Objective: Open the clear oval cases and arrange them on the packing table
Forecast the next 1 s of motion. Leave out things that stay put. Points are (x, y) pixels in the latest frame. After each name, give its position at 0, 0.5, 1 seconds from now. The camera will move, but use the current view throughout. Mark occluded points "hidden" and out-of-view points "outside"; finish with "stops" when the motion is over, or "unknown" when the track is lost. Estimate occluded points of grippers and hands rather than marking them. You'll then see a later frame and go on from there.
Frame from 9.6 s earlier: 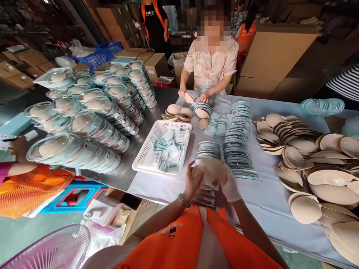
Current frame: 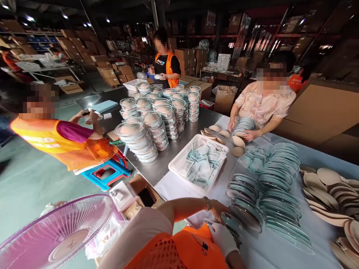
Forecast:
row of clear oval cases: hidden (228, 243) (243, 233)

